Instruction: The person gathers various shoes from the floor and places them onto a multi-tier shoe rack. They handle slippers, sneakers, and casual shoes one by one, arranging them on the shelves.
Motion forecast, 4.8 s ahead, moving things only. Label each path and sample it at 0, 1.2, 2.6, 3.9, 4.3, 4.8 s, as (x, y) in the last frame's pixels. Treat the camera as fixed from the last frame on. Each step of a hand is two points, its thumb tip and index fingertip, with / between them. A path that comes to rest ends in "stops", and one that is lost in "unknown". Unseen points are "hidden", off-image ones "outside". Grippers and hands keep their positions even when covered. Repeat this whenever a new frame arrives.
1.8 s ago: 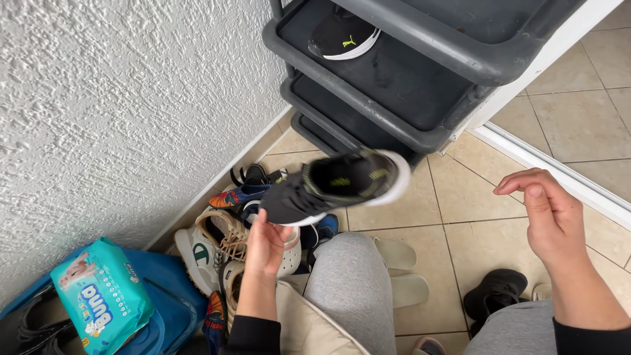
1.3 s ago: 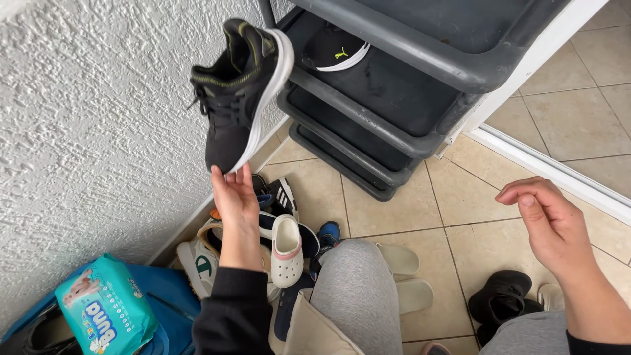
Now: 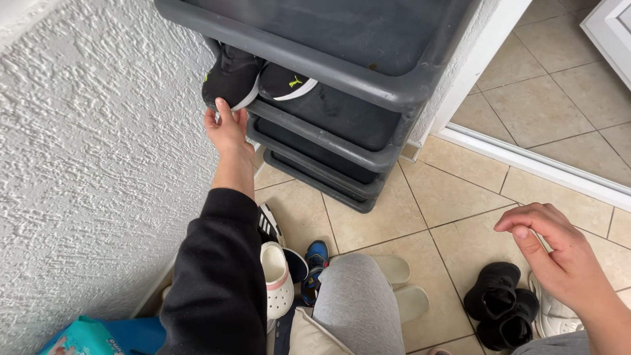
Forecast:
black Puma sneaker: (235, 77) (251, 76) (258, 66) stops
beige lace-up sneaker: (191, 295) (191, 295) (191, 295) (201, 290) (202, 287) (189, 288)
left hand: (217, 101)/(211, 108) (246, 76)/(237, 87) (276, 276)/(285, 294) (262, 304)/(271, 302) (261, 303)/(266, 306) (250, 304)/(253, 308)
right hand: (518, 229)/(498, 233) (533, 248)/(513, 247) (462, 213)/(461, 225) (399, 226)/(395, 227) (401, 225)/(398, 228) (397, 226)/(393, 227)

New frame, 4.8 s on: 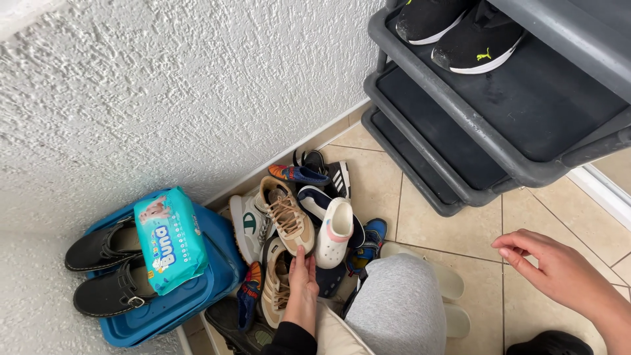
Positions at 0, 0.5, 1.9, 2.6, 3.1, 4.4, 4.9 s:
beige lace-up sneaker: (287, 216) (280, 228) outside outside outside outside outside
left hand: (300, 248)/(298, 252) (287, 261)/(289, 263) outside/(431, 19) outside outside (269, 266)/(271, 263) (277, 301)/(262, 307)
right hand: (504, 253)/(494, 251) (495, 246)/(486, 246) (522, 261)/(518, 260) (555, 281)/(551, 282) (550, 283)/(543, 281) (494, 252)/(487, 249) (471, 248)/(466, 248)

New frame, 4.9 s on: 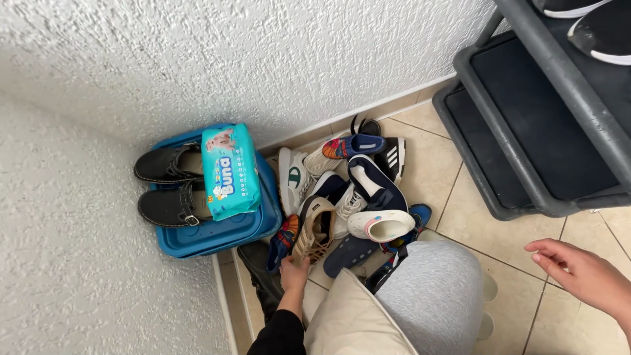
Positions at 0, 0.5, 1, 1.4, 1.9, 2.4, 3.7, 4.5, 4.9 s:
beige lace-up sneaker: (314, 232) (317, 240) (315, 234) (322, 218) (359, 183) (439, 96) outside outside outside
left hand: (307, 257)/(291, 258) (314, 273)/(296, 271) (302, 264)/(290, 259) (295, 248)/(293, 243) (319, 218)/(323, 212) (361, 148)/(373, 138) outside outside outside
right hand: (536, 256)/(527, 254) (541, 261)/(530, 259) (534, 255)/(525, 252) (538, 251)/(527, 248) (544, 256)/(535, 248) (552, 258)/(544, 251) (591, 324)/(596, 317) (595, 349)/(599, 347) outside/(596, 347)

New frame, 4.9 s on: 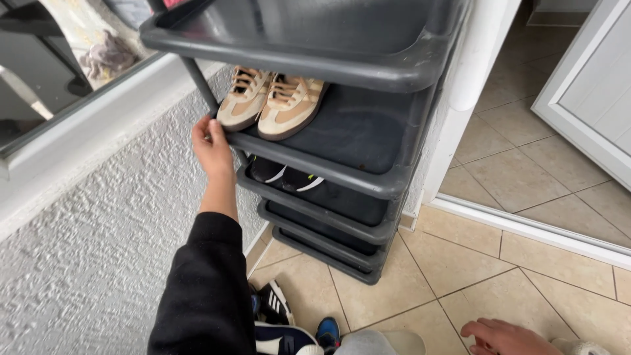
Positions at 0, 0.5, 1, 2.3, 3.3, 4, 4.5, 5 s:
beige lace-up sneaker: (246, 99) (247, 114) stops
left hand: (214, 124)/(211, 120) (237, 137)/(231, 128) (235, 252)/(247, 245) outside outside outside outside outside
right hand: (470, 351)/(468, 343) (460, 344)/(454, 337) (448, 334)/(438, 327) (411, 325)/(406, 321) (418, 332)/(411, 325) (408, 328)/(403, 323) (399, 327)/(394, 321) (396, 323)/(390, 319)

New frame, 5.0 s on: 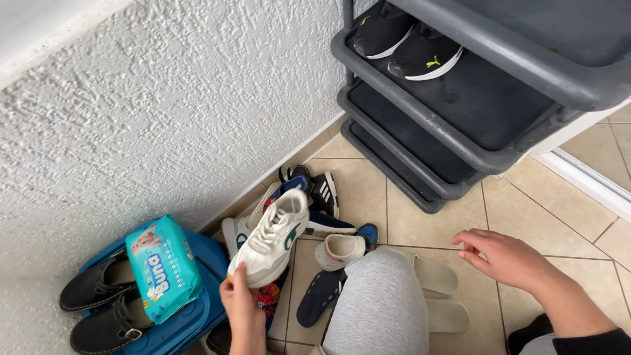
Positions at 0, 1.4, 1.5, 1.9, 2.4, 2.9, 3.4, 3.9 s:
white Champion sneaker: (270, 239) (430, 159) (430, 160) (479, 149) (488, 151) (450, 159) stops
left hand: (242, 264)/(238, 270) (419, 150)/(409, 158) (419, 149)/(409, 157) (424, 150)/(418, 149) (427, 159)/(422, 158) (420, 176)/(418, 173) (309, 223)/(313, 221) (255, 281)/(244, 286)
right hand: (464, 253)/(457, 248) (490, 283)/(491, 274) (492, 285)/(493, 277) (504, 299)/(506, 290) (507, 296)/(510, 290) (495, 285)/(495, 279) (478, 278)/(470, 270) (470, 279)/(462, 272)

